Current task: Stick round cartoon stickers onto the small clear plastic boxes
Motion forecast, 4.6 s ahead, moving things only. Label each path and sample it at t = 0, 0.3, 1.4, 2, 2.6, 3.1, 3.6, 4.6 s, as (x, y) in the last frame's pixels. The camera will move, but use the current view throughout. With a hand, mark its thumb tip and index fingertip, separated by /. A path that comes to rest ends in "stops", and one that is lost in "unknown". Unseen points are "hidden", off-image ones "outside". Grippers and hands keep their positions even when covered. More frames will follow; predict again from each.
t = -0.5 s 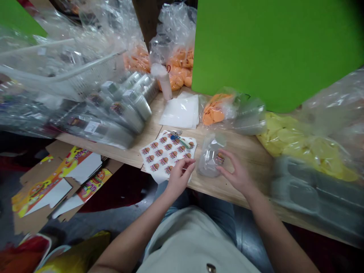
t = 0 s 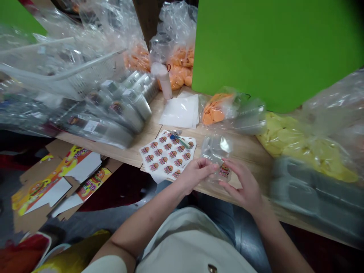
short stack of clear plastic boxes: (211, 155) (211, 155) (207, 155) (203, 159) (203, 159) (203, 159) (203, 158) (204, 155)
small clear plastic box: (219, 159) (219, 157) (241, 165) stops
round cartoon sticker: hidden hidden hidden (154, 170) (154, 169) (167, 178) (208, 164) (205, 163)
left hand: (219, 167)/(214, 172) (222, 180)/(212, 175) (151, 176)/(146, 177) (156, 180)/(157, 179) (154, 179)/(155, 175) (162, 170)/(163, 164) (203, 177)/(202, 155) (197, 172)/(201, 163)
right hand: (223, 182)/(226, 164) (216, 190)/(220, 168) (211, 172)/(208, 155) (156, 176)/(154, 177) (154, 173)/(155, 173) (175, 187)/(168, 177) (212, 160)/(218, 149) (205, 172)/(209, 151)

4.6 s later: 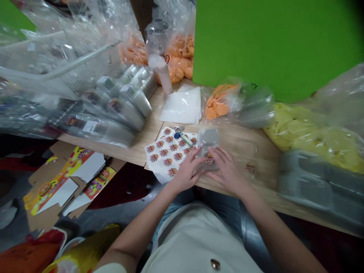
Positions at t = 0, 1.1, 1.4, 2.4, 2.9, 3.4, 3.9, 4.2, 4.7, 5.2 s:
cartoon sticker sheet: (164, 159) (161, 162) (159, 165) (165, 167) (166, 164) stops
small clear plastic box: (209, 149) (249, 162) stops
round cartoon sticker: (209, 159) (252, 170) stops
round cartoon sticker: hidden hidden (150, 167) (167, 148) (209, 169) (211, 158) (211, 159) (211, 159) (211, 160) (215, 162)
left hand: (202, 170)/(206, 160) (154, 175)/(151, 177) (157, 178)/(156, 175) (155, 174)/(144, 168) (203, 171)/(198, 158) (213, 172)/(208, 144) (211, 169)/(207, 146) (211, 169)/(207, 147) (212, 167)/(210, 147) (207, 163)/(208, 159)
right hand: (211, 169)/(214, 148) (166, 184)/(158, 176) (161, 176)/(157, 171) (173, 151)/(169, 148) (214, 163)/(216, 151) (213, 152)/(213, 140) (214, 153)/(212, 141) (214, 153)/(212, 142) (216, 155)/(219, 140) (215, 173)/(221, 152)

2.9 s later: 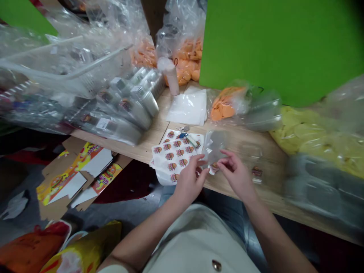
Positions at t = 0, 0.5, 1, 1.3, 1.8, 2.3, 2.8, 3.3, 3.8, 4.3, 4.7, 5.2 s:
cartoon sticker sheet: (172, 162) (172, 162) (172, 162) (172, 162) (172, 162) (172, 162) (173, 162) (169, 172) (177, 172) (177, 166) (173, 166) (173, 166)
small clear plastic box: (216, 149) (217, 149) (217, 149) (217, 149) (218, 148) (220, 151) (253, 161) (255, 164) stops
round cartoon sticker: (214, 168) (216, 158) (216, 159) (216, 158) (216, 159) (221, 161) (254, 171) (258, 174) stops
round cartoon sticker: hidden hidden hidden hidden hidden hidden hidden (151, 164) (161, 159) (187, 138) (210, 166) (219, 155)
left hand: (208, 169)/(204, 156) (218, 171)/(213, 144) (216, 168)/(213, 145) (216, 168)/(213, 147) (217, 167)/(215, 147) (213, 161)/(213, 158) (173, 161)/(169, 160) (152, 170)/(146, 170) (161, 167)/(164, 162) (157, 158)/(154, 150) (205, 165)/(201, 157) (216, 166)/(214, 144)
right hand: (219, 162)/(221, 151) (218, 152)/(219, 140) (219, 153)/(217, 142) (219, 153)/(217, 142) (221, 155)/(224, 141) (220, 172)/(227, 151) (259, 178)/(254, 165) (171, 193)/(165, 178) (162, 161)/(158, 159) (189, 142)/(188, 137) (216, 164)/(219, 152) (222, 149)/(222, 140)

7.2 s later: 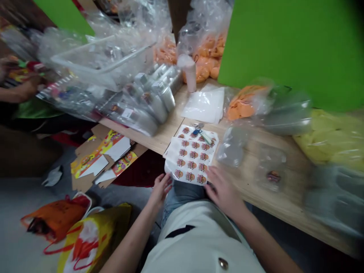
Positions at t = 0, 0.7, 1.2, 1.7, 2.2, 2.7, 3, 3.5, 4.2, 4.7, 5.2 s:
cartoon sticker sheet: (188, 162) (191, 151) (189, 150) (189, 150) (189, 150) (189, 150) (189, 150) (189, 150) (193, 150) (182, 161) (185, 154)
small clear plastic box: (233, 146) (233, 146) (233, 146) (233, 146) (234, 152) (233, 152) (234, 153) (236, 150) (271, 167) stops
round cartoon sticker: (179, 174) (187, 167) (199, 153) (219, 163) (229, 159) (230, 160) (230, 160) (238, 159) (273, 177) stops
round cartoon sticker: hidden hidden hidden hidden hidden hidden hidden hidden hidden (182, 167) (188, 160)
left hand: (167, 174)/(166, 175) (184, 171)/(186, 172) (181, 170)/(185, 181) (222, 166)/(221, 155) (232, 176)/(231, 150) (226, 163)/(230, 151) (228, 160)/(231, 152) (217, 150)/(216, 147) (196, 167)/(195, 168) (178, 173)/(181, 171) (183, 168)/(186, 165)
right hand: (213, 186)/(209, 172) (189, 168)/(186, 169) (201, 154)/(196, 154) (229, 161)/(231, 154) (235, 155)/(237, 144) (236, 158)/(237, 146) (237, 160)/(236, 148) (233, 165)/(246, 146) (266, 181)/(273, 166) (187, 178)/(183, 171) (188, 162)/(187, 163)

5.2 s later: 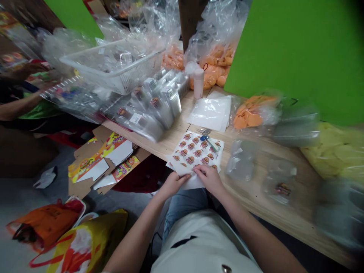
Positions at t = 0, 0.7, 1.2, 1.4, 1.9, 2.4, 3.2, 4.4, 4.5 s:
cartoon sticker sheet: (191, 161) (188, 153) stops
short stack of clear plastic boxes: (241, 162) (241, 162) (245, 159) (245, 159) (246, 160) (247, 160) (253, 156) (256, 160) (252, 156)
small clear plastic box: (242, 159) (242, 159) (244, 158) (244, 158) (244, 158) (244, 158) (253, 168) (285, 184) (282, 181)
round cartoon sticker: (195, 168) (229, 174) (242, 165) (241, 165) (242, 165) (242, 166) (257, 180) (281, 192) (283, 191)
left hand: (190, 177)/(192, 173) (230, 174)/(223, 164) (242, 177)/(244, 150) (240, 175)/(243, 151) (235, 169)/(242, 152) (241, 167)/(244, 152) (261, 177)/(250, 176) (258, 160)/(250, 166) (251, 155)/(243, 161)
right hand: (195, 170)/(194, 171) (238, 178)/(243, 162) (247, 162)/(249, 151) (248, 161)/(251, 151) (248, 161)/(252, 153) (246, 164)/(248, 154) (252, 191)/(259, 170) (298, 205)/(306, 186) (291, 204)/(294, 186)

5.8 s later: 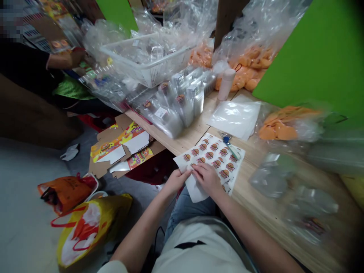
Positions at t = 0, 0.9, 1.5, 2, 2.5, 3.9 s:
cartoon sticker sheet: (200, 170) (202, 162) (202, 162) (202, 162) (202, 162) (197, 171)
short stack of clear plastic boxes: (273, 176) (273, 176) (271, 185) (272, 184) (275, 182) (271, 181)
small clear plastic box: (274, 174) (274, 174) (269, 182) (270, 181) (276, 180) (315, 216)
round cartoon sticker: (193, 168) (271, 194) (271, 190) (270, 190) (277, 191) (317, 227)
left hand: (193, 171)/(195, 170) (269, 190)/(263, 175) (260, 207)/(267, 173) (264, 192)/(267, 174) (269, 190)/(271, 173) (183, 170)/(183, 165)
right hand: (194, 170)/(191, 167) (278, 195)/(282, 182) (276, 188)/(278, 175) (273, 188)/(275, 176) (273, 197)/(297, 183) (200, 186)/(196, 179)

